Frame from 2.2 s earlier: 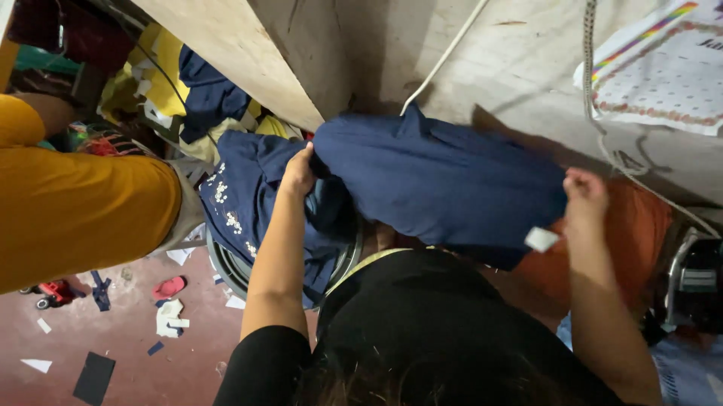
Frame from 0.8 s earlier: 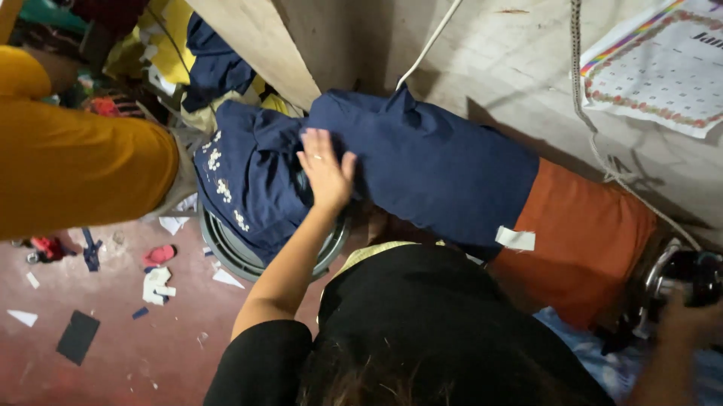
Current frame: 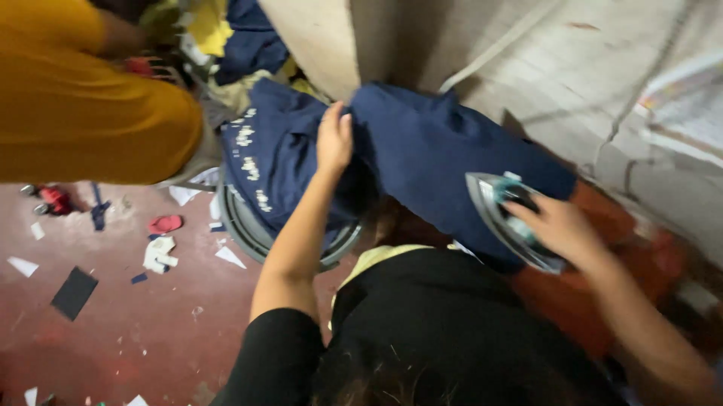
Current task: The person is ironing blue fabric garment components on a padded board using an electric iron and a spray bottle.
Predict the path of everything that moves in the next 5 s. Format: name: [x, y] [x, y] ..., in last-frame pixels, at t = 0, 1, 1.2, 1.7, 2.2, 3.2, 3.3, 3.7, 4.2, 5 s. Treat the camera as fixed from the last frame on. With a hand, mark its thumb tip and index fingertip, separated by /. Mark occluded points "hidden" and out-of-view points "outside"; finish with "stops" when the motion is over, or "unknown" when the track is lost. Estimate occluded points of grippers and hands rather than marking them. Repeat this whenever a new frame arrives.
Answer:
navy blue embroidered garment: [452, 169] [452, 169] [452, 169] [452, 169] [452, 169] [456, 187] [450, 180] [456, 165] stops
electric iron: [514, 220] [398, 119] [443, 164] [411, 129] [464, 164] [399, 131] [437, 159] [436, 149] [544, 198] [535, 188]
left hand: [347, 117]/[342, 105] [344, 99]/[360, 107] [349, 103]/[364, 122] [355, 98]/[354, 93] [359, 100]/[353, 90] [350, 129]/[341, 124] [348, 129]/[336, 121] [382, 108]/[370, 90] [383, 107]/[368, 88] [379, 103]/[365, 85]
right hand: [513, 207]/[524, 211] [390, 87]/[413, 102] [447, 141]/[465, 164] [405, 109]/[427, 117] [457, 149]/[471, 153] [385, 109]/[405, 118] [432, 147]/[448, 152] [436, 143]/[457, 134] [552, 178]/[571, 192] [531, 179]/[548, 178]

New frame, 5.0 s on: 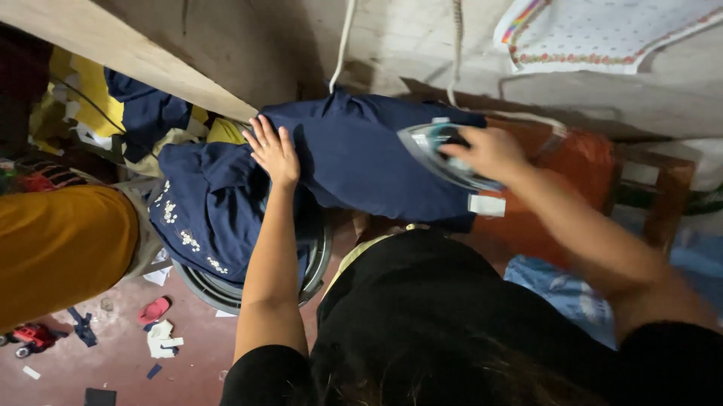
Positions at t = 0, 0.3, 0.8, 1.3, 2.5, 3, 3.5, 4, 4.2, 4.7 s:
electric iron: [450, 155] [425, 152] [440, 139] [558, 175] [641, 217] stops
left hand: [281, 128]/[261, 115] [278, 130]/[258, 118] [280, 128]/[258, 116] [293, 126]/[266, 112] [313, 134]/[305, 121] [303, 176]/[278, 179] [296, 175]/[275, 171] [299, 168]/[290, 173] [299, 169]/[274, 165] [314, 162]/[300, 166]
right hand: [443, 147]/[460, 138] [414, 148]/[435, 140] [429, 123]/[450, 125] [561, 144]/[575, 160] [464, 138]/[471, 138] [456, 168]/[471, 166] [472, 176]/[481, 180] [439, 157]/[462, 129] [516, 188]/[555, 186] [578, 266]/[596, 269]

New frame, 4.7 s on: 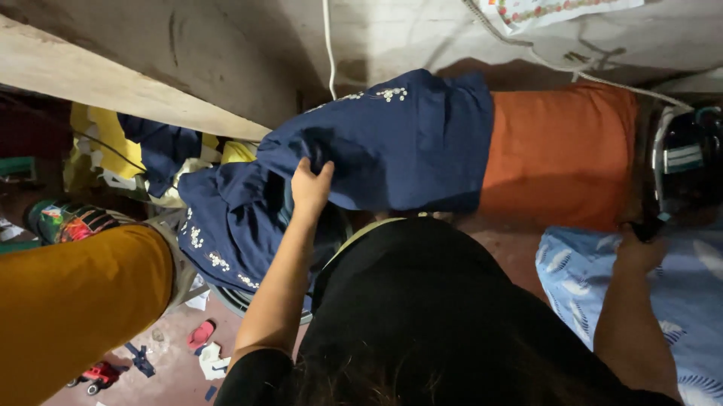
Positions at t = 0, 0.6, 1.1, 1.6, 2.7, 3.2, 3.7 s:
red spray bottle with black nozzle: [644, 229] [632, 207] [478, 176] [396, 177] [502, 207] [527, 212] [657, 229]
left hand: [330, 162]/[317, 169] [323, 153]/[316, 154] [343, 151]/[329, 145] [332, 145]/[318, 144] [324, 177]/[293, 174] [422, 194]/[424, 183] [494, 208]/[481, 157]
right hand: [625, 223]/[646, 223] [677, 196]/[685, 185] [449, 160]/[450, 143] [352, 161]/[358, 161] [471, 180]/[476, 178] [499, 183]/[503, 186] [674, 211]/[694, 212]

